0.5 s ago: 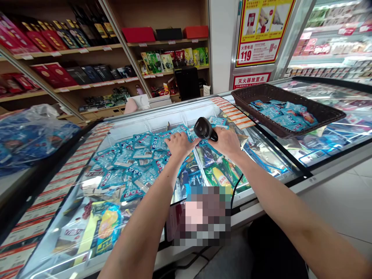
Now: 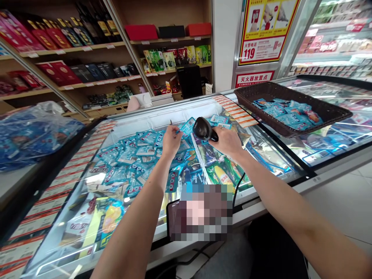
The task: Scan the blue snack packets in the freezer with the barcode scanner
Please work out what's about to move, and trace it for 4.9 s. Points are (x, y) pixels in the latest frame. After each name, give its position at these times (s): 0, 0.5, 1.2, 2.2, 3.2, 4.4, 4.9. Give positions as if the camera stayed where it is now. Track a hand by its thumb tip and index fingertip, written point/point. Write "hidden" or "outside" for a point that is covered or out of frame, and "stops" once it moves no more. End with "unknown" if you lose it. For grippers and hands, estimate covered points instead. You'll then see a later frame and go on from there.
black barcode scanner: (204, 129) (198, 135) (198, 135) (212, 125) (211, 128) (204, 134) (204, 135)
right hand: (210, 139)/(213, 133) (207, 145)/(207, 136) (207, 144)/(207, 136) (217, 134)/(221, 130) (217, 137)/(221, 132) (212, 143)/(214, 136) (212, 143)/(214, 137)

